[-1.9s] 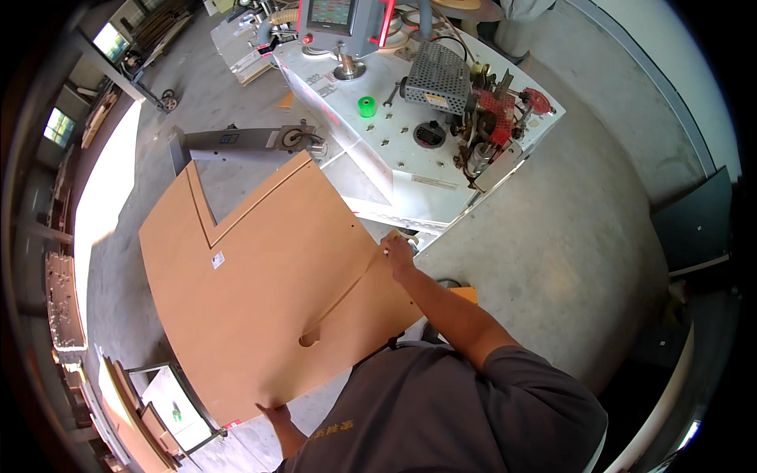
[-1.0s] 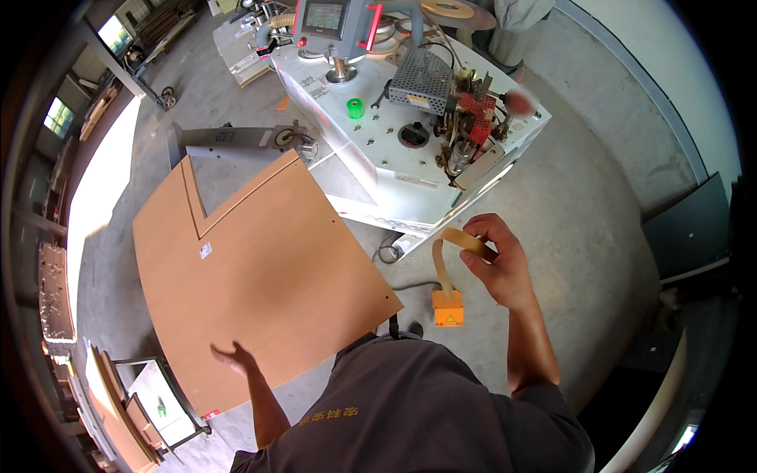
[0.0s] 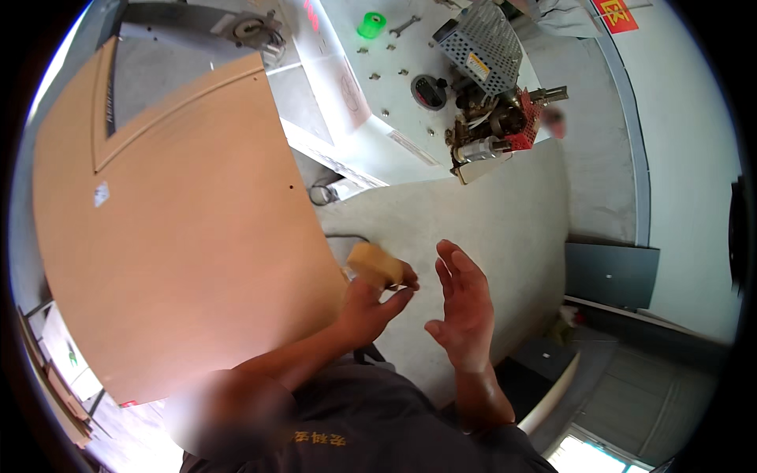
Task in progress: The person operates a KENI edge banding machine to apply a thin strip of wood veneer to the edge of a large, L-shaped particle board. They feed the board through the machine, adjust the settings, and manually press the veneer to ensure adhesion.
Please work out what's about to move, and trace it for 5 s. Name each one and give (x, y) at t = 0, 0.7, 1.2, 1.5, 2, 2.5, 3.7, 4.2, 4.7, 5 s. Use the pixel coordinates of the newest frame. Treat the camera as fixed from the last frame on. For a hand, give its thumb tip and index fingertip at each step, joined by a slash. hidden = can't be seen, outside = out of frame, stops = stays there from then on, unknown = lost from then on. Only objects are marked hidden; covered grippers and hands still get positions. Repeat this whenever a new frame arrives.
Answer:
large L-shaped particle board: (177, 236) (177, 236) (177, 236) (174, 243) (152, 253) (148, 256) (163, 286) stops
tan veneer edge banding strip: (376, 264) (343, 285) (385, 255) (368, 245) (413, 264) (407, 240) (434, 381) (462, 411) (513, 397) (518, 406)
left hand: (407, 296)/(411, 279) (371, 295)/(343, 233) (174, 281)/(149, 264) (130, 333)/(111, 332) (133, 339)/(113, 346) (142, 346)/(123, 358) (398, 448)/(381, 423) (443, 431)/(456, 413) (494, 381)/(493, 358) (538, 383)/(538, 378)
right hand: (420, 322)/(453, 256) (391, 291)/(390, 269) (417, 280)/(423, 267) (405, 271)/(409, 257) (452, 283)/(451, 264) (443, 281)/(447, 267) (478, 395)/(504, 386) (484, 427)/(502, 426) (512, 420)/(522, 416) (513, 422)/(519, 419)

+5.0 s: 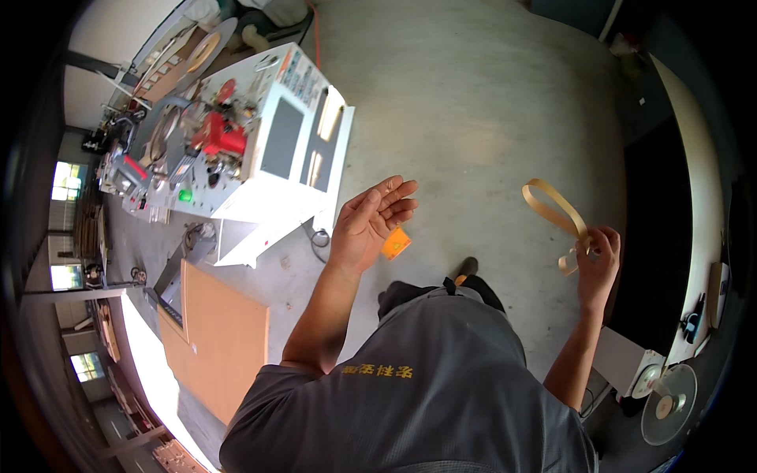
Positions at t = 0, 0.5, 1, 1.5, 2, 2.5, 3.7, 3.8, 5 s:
tan veneer edge banding strip: (558, 213) (622, 154) (643, 105) hidden (639, 45) hidden hidden hidden hidden
left hand: (373, 192)/(397, 180) (515, 80)/(517, 95) (579, 26)/(582, 30) (545, 32)/(543, 36) (531, 22)/(531, 27) outside/(537, 4) outside outside (370, 109)/(382, 104)
right hand: (583, 243)/(589, 229) (638, 184)/(643, 173) (656, 129)/(659, 124) unknown

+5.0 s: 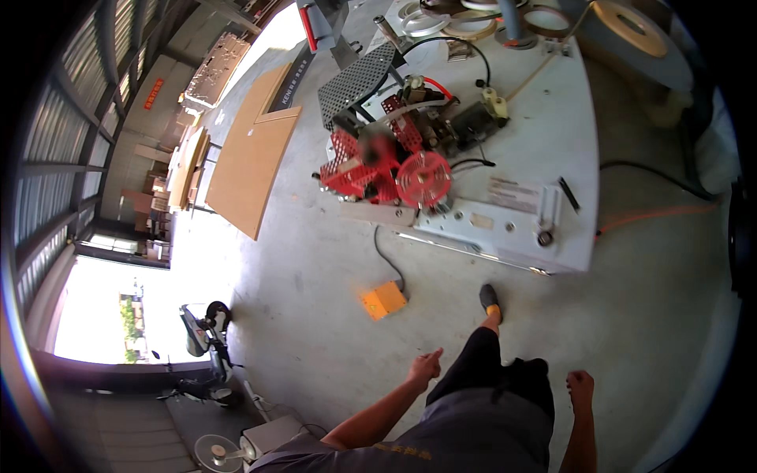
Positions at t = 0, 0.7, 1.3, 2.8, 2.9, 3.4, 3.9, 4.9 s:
left hand: (439, 350)/(436, 366) (464, 369)/(461, 376) (474, 367)/(472, 380) (251, 201)/(251, 194) (262, 171)/(265, 164) (348, 99)/(367, 79) (347, 97)/(368, 85) (349, 79)/(371, 80)
right hand: (569, 374)/(568, 375) (564, 362)/(562, 365) (574, 371)/(570, 372) (432, 313)/(434, 316) (431, 328)/(433, 330) (361, 344)/(367, 350) (349, 336)/(356, 347) (352, 320)/(358, 329)

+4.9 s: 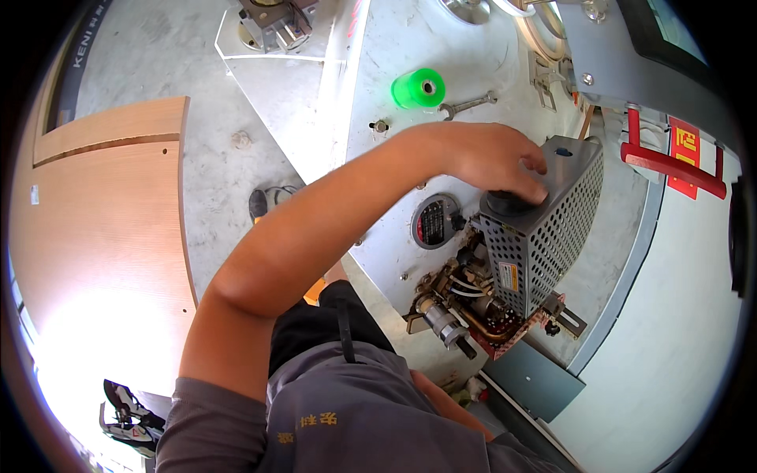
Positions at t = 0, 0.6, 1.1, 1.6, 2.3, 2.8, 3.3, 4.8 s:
left hand: (542, 193)/(531, 170) (545, 195)/(514, 179) (544, 185)/(486, 175) (525, 204)/(517, 182) (519, 212)/(511, 178) (513, 211)/(522, 170) (495, 208)/(539, 180) (534, 173)/(489, 184)

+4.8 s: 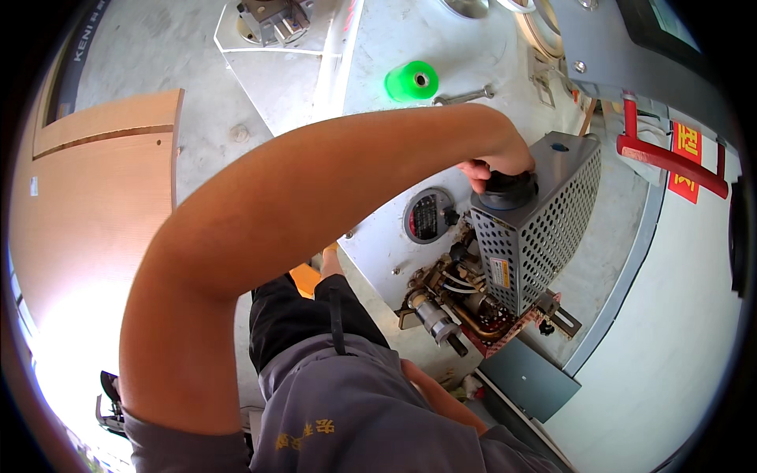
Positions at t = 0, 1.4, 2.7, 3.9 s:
left hand: (530, 169)/(484, 180) (543, 196)/(486, 181) (493, 201)/(525, 176) (518, 205)/(515, 172)

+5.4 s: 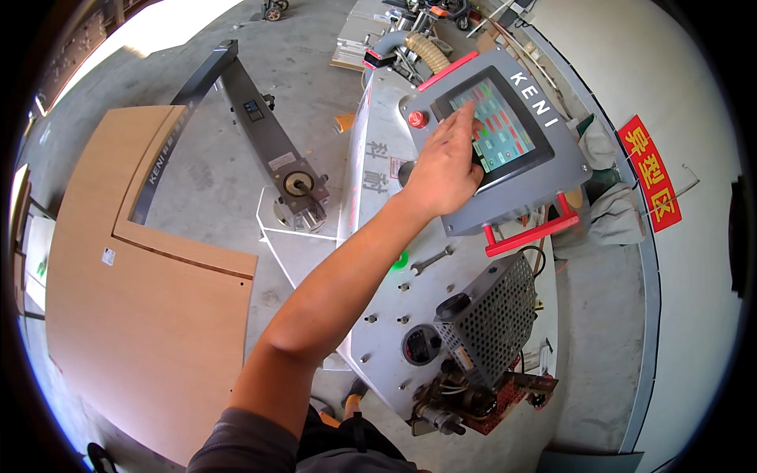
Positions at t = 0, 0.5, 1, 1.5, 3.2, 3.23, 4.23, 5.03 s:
large L-shaped particle board: (140, 307) (140, 307) (140, 307) (140, 307) (144, 314) (144, 314) (155, 318) (190, 349)
left hand: (464, 163)/(467, 100) (333, 277)/(326, 262) (167, 434)/(173, 440) (128, 424)/(123, 436) (83, 355)/(72, 355) (83, 356)/(72, 359) (79, 356)/(92, 363) (98, 380)/(111, 389)
right hand: (403, 427)/(401, 427) (405, 444)/(403, 444) (412, 455)/(407, 454) outside (267, 452)/(272, 442) (266, 451)/(271, 442) (257, 442)/(261, 440) outside/(297, 470)

